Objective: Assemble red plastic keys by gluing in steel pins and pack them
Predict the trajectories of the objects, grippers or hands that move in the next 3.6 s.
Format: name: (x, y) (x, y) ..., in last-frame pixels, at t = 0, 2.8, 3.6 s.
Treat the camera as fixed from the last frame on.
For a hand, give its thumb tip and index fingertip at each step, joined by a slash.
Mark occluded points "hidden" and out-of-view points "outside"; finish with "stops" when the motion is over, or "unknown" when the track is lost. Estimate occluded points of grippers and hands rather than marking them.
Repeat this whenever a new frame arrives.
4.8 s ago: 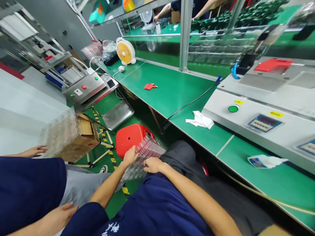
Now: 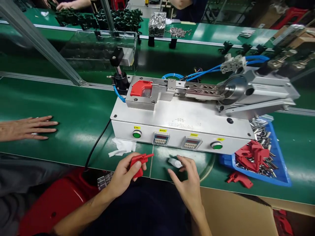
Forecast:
white glue bottle: (175, 163) (187, 164) (190, 168)
red plastic key: (138, 164) (142, 159) (122, 168)
left hand: (141, 159)/(145, 161) (143, 154)/(143, 163) (121, 166)/(127, 156)
right hand: (171, 165)/(175, 154) (182, 160)/(174, 159) (182, 165)/(188, 156)

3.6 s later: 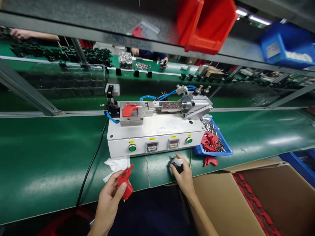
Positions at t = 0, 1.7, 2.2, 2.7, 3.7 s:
red plastic key: (129, 110) (156, 128) (160, 128) stops
red plastic key: (125, 182) (126, 121) (123, 121) (121, 121) (135, 105)
left hand: (126, 179)/(126, 171) (130, 123)/(126, 115) unknown
right hand: (172, 162)/(174, 154) (166, 132)/(165, 130) (210, 127)/(205, 126) (220, 121)/(214, 125) (148, 105)/(146, 107)

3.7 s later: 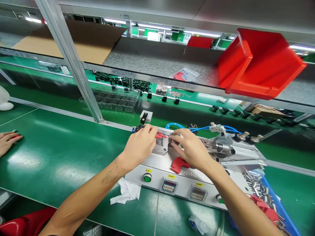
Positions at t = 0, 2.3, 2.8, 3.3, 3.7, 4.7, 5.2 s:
white glue bottle: (199, 226) (199, 226) (199, 226) (199, 226) (199, 226) (196, 223) (192, 224)
red plastic key: (179, 164) (131, 169) hidden hidden hidden (57, 148) (57, 148)
red plastic key: (159, 136) (152, 138) stops
red plastic key: hidden hidden hidden outside (154, 222) (155, 218) (155, 219)
left hand: (151, 136)/(154, 132) (137, 166)/(138, 164) unknown

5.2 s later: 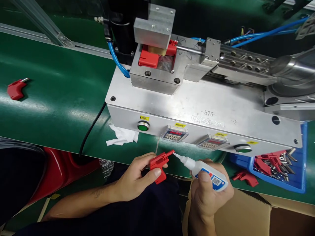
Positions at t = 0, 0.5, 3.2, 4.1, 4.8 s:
red plastic key: (154, 56) (154, 56) (154, 56) (226, 88) (239, 116)
red plastic key: (159, 167) (158, 166) (136, 158) (130, 108) (174, 42)
left hand: (162, 167)/(168, 168) (160, 167)/(167, 168) (141, 161)/(142, 151) (124, 104)/(137, 88) (162, 73)/(167, 71)
right hand: (199, 168)/(197, 169) (198, 168)/(195, 168) (206, 30)/(193, 39) (256, 72)/(234, 81) (279, 128)/(260, 115)

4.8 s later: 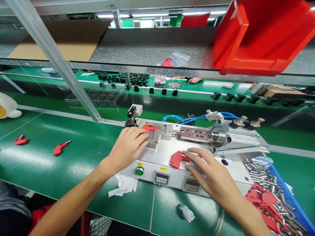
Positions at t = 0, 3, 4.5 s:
white glue bottle: (187, 212) (187, 212) (169, 213)
red plastic key: (178, 159) hidden (53, 149)
red plastic key: (149, 128) (142, 132) (142, 132)
red plastic key: hidden outside (144, 209)
left hand: (143, 141)/(146, 140) outside (147, 213)/(146, 210)
right hand: (193, 163)/(187, 158) outside (162, 211)/(163, 209)

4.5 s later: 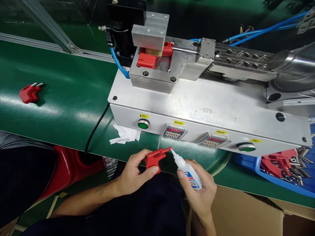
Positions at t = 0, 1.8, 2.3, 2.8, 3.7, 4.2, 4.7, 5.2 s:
white glue bottle: (188, 172) (197, 166) stops
red plastic key: (152, 58) (152, 58) (152, 58) (152, 58) (160, 43) (158, 44) hidden (214, 105)
red plastic key: (155, 161) (144, 158) (153, 150) (154, 151) (157, 146) (155, 147) (153, 147) (147, 64)
left hand: (158, 166)/(157, 161) (153, 161)/(147, 151) (152, 157)/(156, 148) (152, 158)/(157, 149) (153, 153)/(157, 144) (155, 154)/(158, 146) (153, 150)/(157, 145) (147, 70)/(154, 47)

